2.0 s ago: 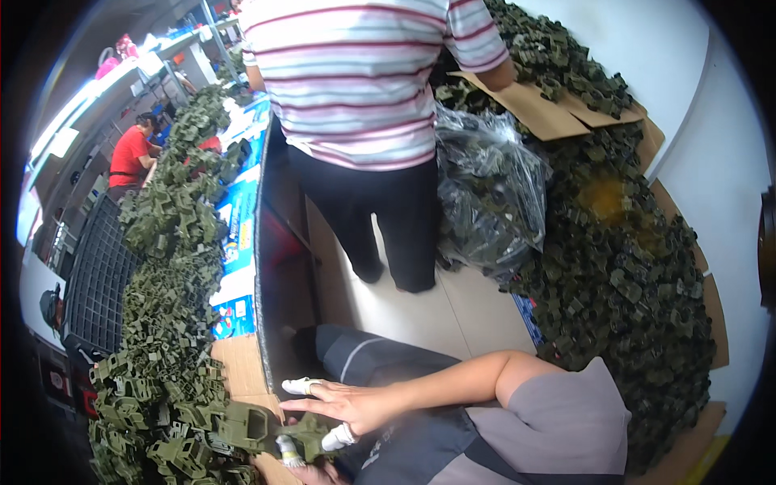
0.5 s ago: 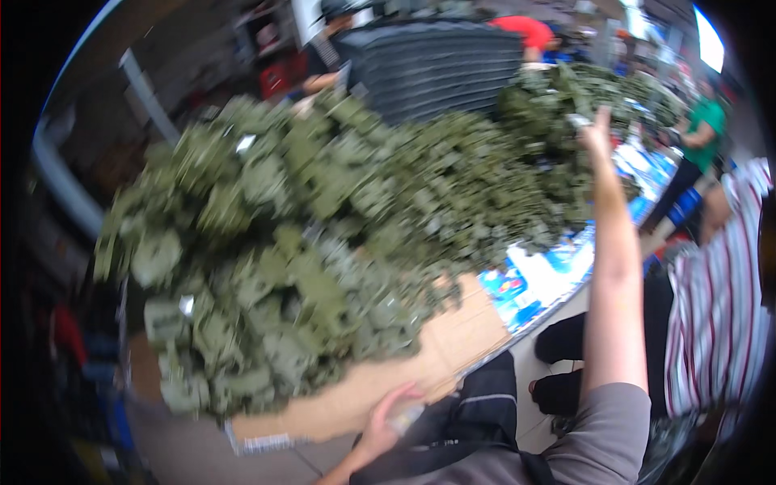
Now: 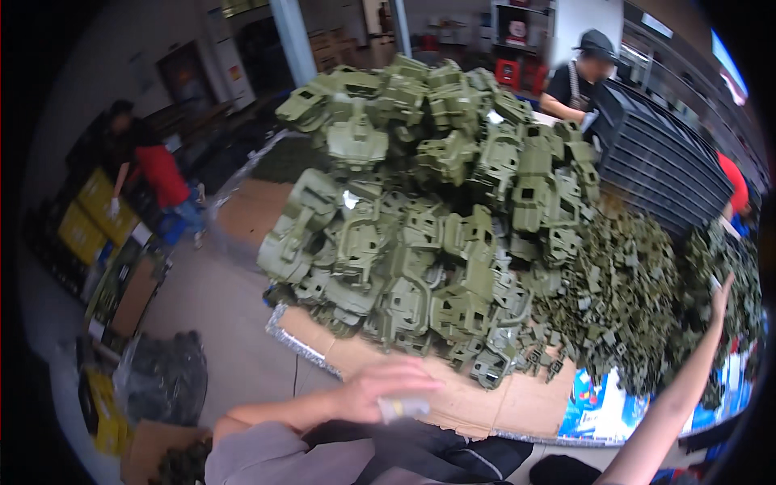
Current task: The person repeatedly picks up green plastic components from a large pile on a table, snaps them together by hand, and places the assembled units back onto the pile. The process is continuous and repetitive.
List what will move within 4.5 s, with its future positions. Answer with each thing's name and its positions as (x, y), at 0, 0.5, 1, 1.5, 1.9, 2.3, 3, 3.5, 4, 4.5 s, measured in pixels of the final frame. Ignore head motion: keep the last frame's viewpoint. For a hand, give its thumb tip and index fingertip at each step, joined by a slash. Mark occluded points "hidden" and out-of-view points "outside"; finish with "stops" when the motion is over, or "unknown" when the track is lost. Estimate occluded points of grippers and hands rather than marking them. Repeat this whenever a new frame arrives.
green plastic vehicle body shell: hidden (282, 118) (301, 115) (317, 108) (320, 62) (380, 466) outside (428, 462) (555, 423) (559, 387)
green plastic vehicle chassis: hidden hidden hidden hidden hidden (393, 478) (406, 470) (412, 466) (401, 438) (407, 437)
left hand: (421, 412)/(440, 384) (284, 194)/(269, 154) (319, 96)/(301, 86) (336, 103)/(324, 76) (324, 81)/(306, 50) (327, 439)/(337, 470) (361, 476)/outside (393, 473)/(420, 430) (393, 440)/(416, 432) (407, 440)/(426, 432)
right hand: (719, 287)/(731, 270) (659, 296)/(661, 274) (469, 458)/(479, 446) (476, 441)/(477, 422) (475, 457)/(478, 433) (501, 446)/(488, 411) outside (394, 484)/(457, 472) (569, 450)/(573, 411) (603, 358)/(615, 351)

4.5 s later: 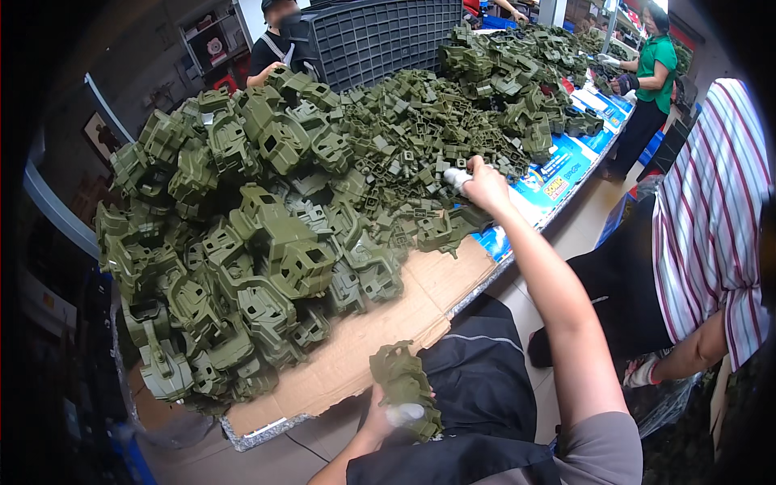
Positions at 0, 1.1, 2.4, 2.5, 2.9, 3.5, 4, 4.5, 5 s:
green plastic vehicle chassis: (406, 390) (439, 423) (428, 409) (421, 409) (415, 403) (430, 410) (440, 409) (440, 414) (441, 407)
small green plastic insert: (463, 170) (475, 395) hidden hidden hidden hidden hidden hidden hidden
small green plastic insert: hidden hidden hidden (448, 190) (473, 260) (471, 472) (465, 434) (455, 435) hidden
left hand: (409, 392)/(414, 371) (454, 416)/(456, 391) (431, 403)/(433, 380) (416, 400)/(423, 381) (400, 389)/(425, 386) (416, 391)/(444, 393) (428, 394)/(441, 388) (428, 396)/(442, 392) (430, 399)/(440, 385)
right hand: (469, 181)/(474, 167) (493, 408)/(480, 397) (477, 275)/(466, 264) (453, 206)/(447, 193) (476, 289)/(469, 269) (490, 483)/(467, 482) (473, 441)/(459, 434) (473, 437)/(456, 436) (481, 426)/(458, 418)

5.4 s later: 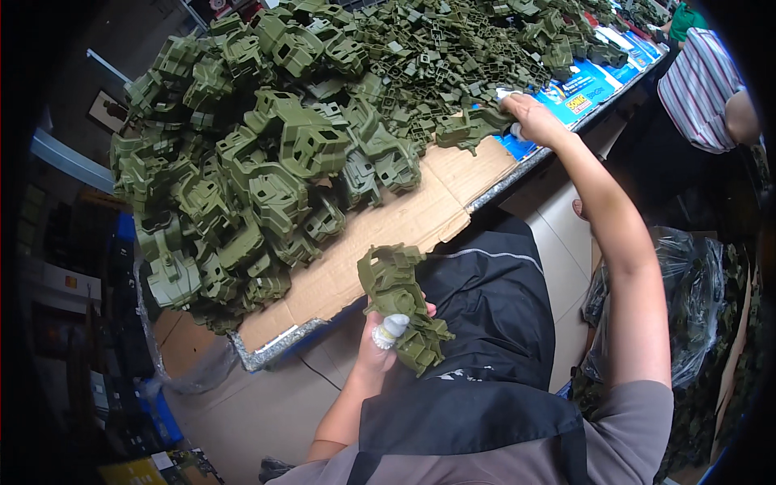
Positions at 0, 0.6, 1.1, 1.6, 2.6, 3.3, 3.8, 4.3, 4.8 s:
green plastic vehicle body shell: (473, 126) (458, 238) (439, 295) (422, 296) (440, 275) (449, 329) (456, 337) (465, 347) (459, 348)
green plastic vehicle chassis: (403, 308) (424, 278) (427, 280) (432, 294) hidden hidden hidden hidden hidden
left hand: (395, 309)/(402, 280) (435, 284)/(403, 253) (437, 298)/(413, 272) (446, 306)/(423, 269) (469, 303)/(400, 259) (477, 345)/(498, 320) (481, 351)/(495, 323) (461, 354)/(488, 326) (453, 357)/(486, 331)
right hand: (521, 126)/(500, 106) (495, 277)/(508, 242) (462, 338)/(466, 291) (696, 282)/(710, 270) (474, 323)/(463, 291) (478, 345)/(475, 308) (498, 360)/(497, 326) (499, 360)/(491, 325) (492, 364)/(486, 338)

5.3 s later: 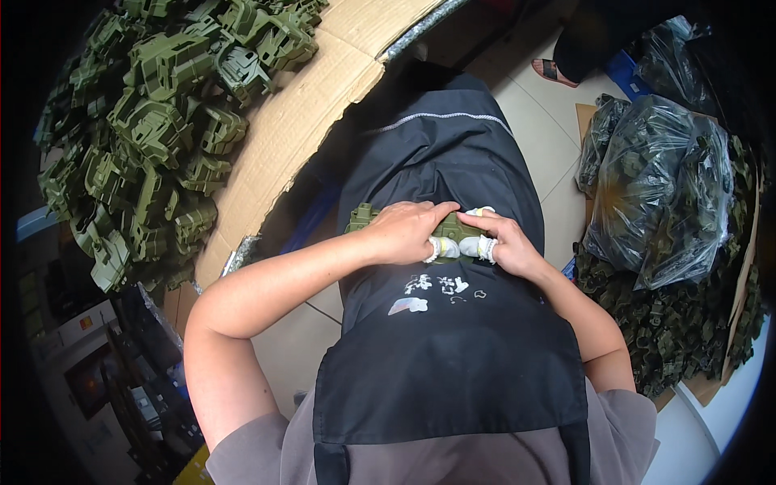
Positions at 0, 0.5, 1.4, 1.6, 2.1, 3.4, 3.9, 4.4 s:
green plastic vehicle body shell: (424, 230) (423, 232) (421, 240) (420, 241) (418, 246) (414, 227) (433, 225) (413, 236)
left hand: (430, 239)/(451, 204) (430, 232)/(455, 200) (412, 244)/(441, 201) (403, 246)/(441, 204) (403, 249)/(442, 210) (389, 251)/(391, 193) (407, 240)/(394, 197) (381, 239)/(375, 200)
right hand: (475, 244)/(457, 213) (479, 238)/(471, 201) (465, 246)/(448, 208) (465, 246)/(443, 211) (464, 254)/(446, 222) (404, 245)/(371, 183) (424, 220)/(381, 186) (396, 222)/(363, 195)

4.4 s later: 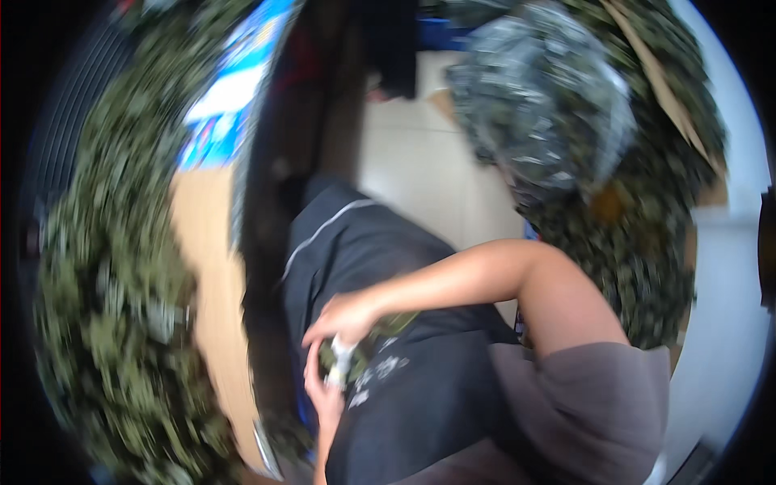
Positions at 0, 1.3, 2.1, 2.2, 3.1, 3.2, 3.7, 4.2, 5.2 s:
green plastic vehicle body shell: (364, 342) (427, 269) (422, 261) (416, 259) (345, 317) (342, 332) (354, 326) (360, 332) (308, 319)
left hand: (342, 361)/(318, 336) (370, 274)/(354, 230) (376, 268)/(375, 223) (363, 267)/(360, 222) (346, 330)/(324, 291) (345, 342)/(320, 309) (353, 348)/(322, 316) (353, 352)/(323, 321) (321, 338)/(271, 304)
right hand: (343, 343)/(307, 338) (532, 247)/(529, 226) (477, 269)/(476, 260) (471, 248)/(470, 233) (373, 317)/(346, 296) (374, 325)/(342, 308) (352, 336)/(310, 318) (345, 339)/(310, 321) (323, 323)/(277, 278)

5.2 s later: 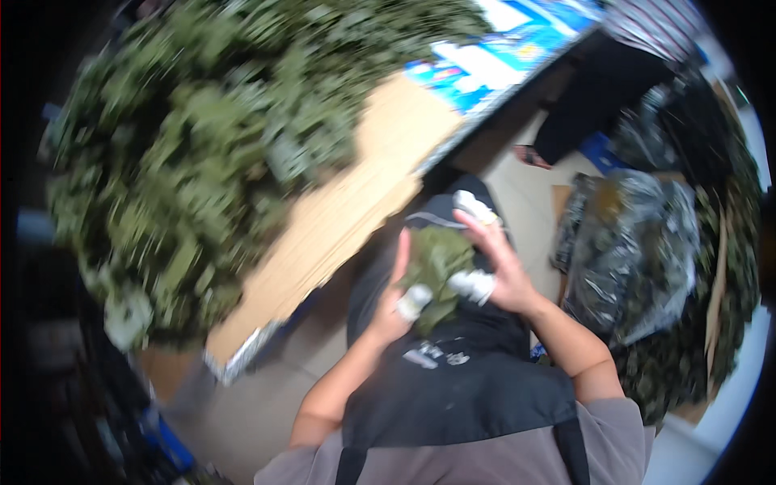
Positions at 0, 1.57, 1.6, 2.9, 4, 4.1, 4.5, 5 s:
green plastic vehicle body shell: (436, 273) (598, 167) (568, 167) (528, 17) hidden hidden hidden hidden
green plastic vehicle body shell: hidden hidden hidden hidden (71, 111) (71, 111) (57, 145) (279, 129)
left hand: (432, 295)/(398, 238) (387, 301)/(375, 264) (390, 304)/(375, 266) (395, 297)/(383, 262) (359, 326)/(345, 272) (350, 334)/(331, 280) (308, 371)/(284, 310) (301, 298)/(212, 228)
right hand: (453, 285)/(450, 224) (625, 164)/(630, 164) (614, 164)/(619, 162) (535, 32)/(550, 30) unknown

